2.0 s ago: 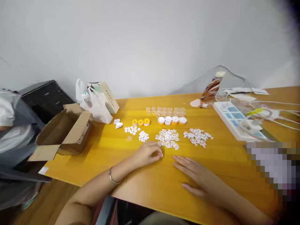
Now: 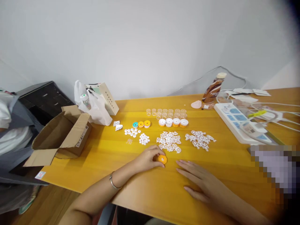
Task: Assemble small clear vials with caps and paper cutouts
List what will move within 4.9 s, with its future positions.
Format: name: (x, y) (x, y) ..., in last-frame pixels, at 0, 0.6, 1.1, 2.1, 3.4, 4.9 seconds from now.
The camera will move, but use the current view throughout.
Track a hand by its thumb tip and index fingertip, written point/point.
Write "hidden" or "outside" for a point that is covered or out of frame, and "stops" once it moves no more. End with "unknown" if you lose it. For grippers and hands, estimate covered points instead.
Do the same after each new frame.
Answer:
orange round cap: (162, 159) (166, 162) stops
tiny translucent gear: hidden hidden hidden (162, 155) (166, 163) (167, 162)
left hand: (166, 167)/(166, 156) (169, 172)/(167, 154) (128, 139)/(128, 140) (162, 153)/(161, 155) (165, 163)/(166, 161) (161, 165)/(166, 162)
right hand: (187, 185)/(176, 171) (169, 166)/(165, 162) (170, 165)/(166, 161) (172, 162)/(170, 163) (171, 167)/(168, 158) (171, 166)/(167, 162)

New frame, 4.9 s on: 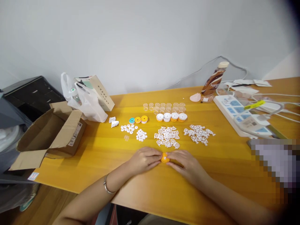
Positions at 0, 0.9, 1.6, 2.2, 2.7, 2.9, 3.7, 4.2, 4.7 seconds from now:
left hand: (159, 162)/(164, 159) (160, 162)/(166, 159) (160, 164)/(166, 160) (151, 149)/(156, 146) (141, 140)/(143, 139) (141, 139)/(142, 138) (161, 158)/(163, 158) (161, 160)/(163, 159) (163, 162)/(164, 159)

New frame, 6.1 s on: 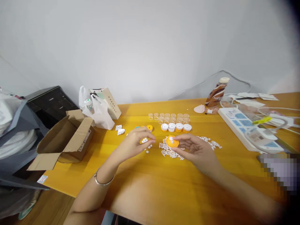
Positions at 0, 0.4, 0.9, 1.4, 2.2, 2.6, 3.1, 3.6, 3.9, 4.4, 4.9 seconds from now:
orange round cap: (172, 142) (171, 145) (172, 146) (174, 146) (177, 153) (176, 155) (178, 162) (178, 166) (175, 158) (166, 153) (169, 148)
tiny translucent gear: (172, 142) (170, 146) (172, 146) (173, 146) (176, 153) (176, 155) (177, 162) (177, 166) (174, 158) (166, 154) (169, 148)
small white gear: (171, 139) (169, 142) (170, 143) (172, 143) (175, 149) (174, 151) (176, 157) (175, 161) (173, 153) (165, 151) (168, 145)
small white gear: hidden hidden hidden (161, 148) (177, 158) (178, 161) (179, 169) (179, 173) (176, 162) (167, 157) (169, 152)
left hand: (155, 142)/(157, 141) (147, 153)/(148, 153) (146, 152)/(148, 155) (154, 154)/(162, 148) (166, 177)/(175, 167) (166, 181)/(175, 170) (169, 181)/(172, 178) (171, 190)/(173, 182) (169, 179)/(171, 171) (156, 128)/(157, 125) (166, 128)/(168, 121)
right hand: (172, 148)/(174, 140) (172, 152)/(171, 141) (174, 153)/(170, 140) (176, 154)/(172, 138) (181, 160)/(179, 146) (179, 164)/(178, 149) (181, 173)/(180, 156) (182, 178)/(180, 160) (177, 167)/(174, 152) (168, 159)/(165, 147) (170, 153)/(168, 142)

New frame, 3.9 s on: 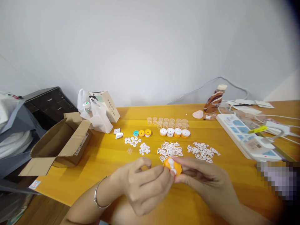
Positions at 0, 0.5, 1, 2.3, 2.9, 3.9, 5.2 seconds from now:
orange round cap: (172, 166) (164, 160) (167, 155) (186, 149) (184, 151) hidden hidden
white round cap: (163, 131) (163, 131) (164, 131) (176, 143) (179, 151) (171, 152) (171, 181)
tiny translucent gear: (172, 166) (163, 161) (167, 155) (184, 149) hidden hidden hidden
small white gear: (171, 161) (163, 157) (166, 152) (183, 145) hidden hidden hidden
small white gear: (174, 171) (165, 164) (167, 158) (184, 153) hidden hidden hidden
left hand: (166, 189)/(169, 181) (154, 134)/(156, 131) (165, 133)/(166, 126) (173, 148)/(177, 136) (178, 158)/(184, 144) (173, 160)/(179, 149) (171, 191)/(177, 179)
right hand: (175, 177)/(172, 161) (166, 166)/(163, 154) (168, 161)/(166, 148) (186, 157)/(182, 140) (184, 159)/(180, 141) (173, 156)/(172, 144) (182, 166)/(183, 164)

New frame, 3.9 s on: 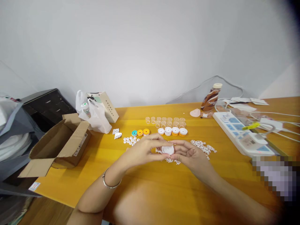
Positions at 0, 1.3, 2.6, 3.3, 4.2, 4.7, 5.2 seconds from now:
white round cap: (168, 150) (169, 178) stops
small white connector piece: hidden (180, 162) (167, 164) (173, 160) (174, 162) (172, 164) (171, 165)
white patterned cutout: hidden hidden hidden hidden (161, 152) (168, 160) (169, 162)
left hand: (169, 158)/(175, 147) (169, 188)/(174, 176) (169, 167)/(166, 160) (156, 150)/(160, 144) (159, 152)/(159, 151) (166, 163)/(166, 157) (169, 165)/(172, 159)
right hand: (170, 154)/(169, 143) (180, 163)/(180, 162) (171, 171)/(171, 168) (175, 158)/(174, 155) (176, 160)/(176, 158) (174, 162)/(173, 162) (173, 164)/(173, 164)

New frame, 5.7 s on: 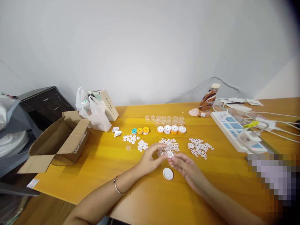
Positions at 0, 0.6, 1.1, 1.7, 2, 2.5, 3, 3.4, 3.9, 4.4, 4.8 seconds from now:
small white connector piece: (170, 159) (171, 160) (170, 162) (170, 166) (169, 163) (171, 158) (171, 159) (171, 159) (170, 160) (169, 165) (169, 165)
white patterned cutout: (170, 154) (170, 154) (169, 157) (169, 161) (168, 160) (172, 153) (172, 154) (172, 154) (171, 155) (169, 162) (169, 162)
white patterned cutout: hidden hidden hidden hidden hidden hidden (160, 155) (163, 153) (163, 154) (168, 162) (168, 162)
left hand: (168, 157)/(169, 147) (170, 157)/(168, 158) (170, 160)/(167, 160) (169, 159)/(169, 157) (169, 158)/(167, 156) (160, 154)/(160, 150) (160, 154)/(160, 154) (158, 152)/(163, 151) (162, 154)/(164, 151) (167, 162)/(170, 160) (168, 162)/(171, 159)
right hand: (174, 158)/(173, 158) (174, 158)/(173, 160) (171, 160)/(172, 163) (171, 162)/(169, 163) (168, 165)/(168, 164) (174, 157)/(174, 157) (174, 157)/(174, 157) (174, 157)/(173, 158) (173, 158)/(173, 159) (170, 167)/(170, 167) (170, 166)/(170, 166)

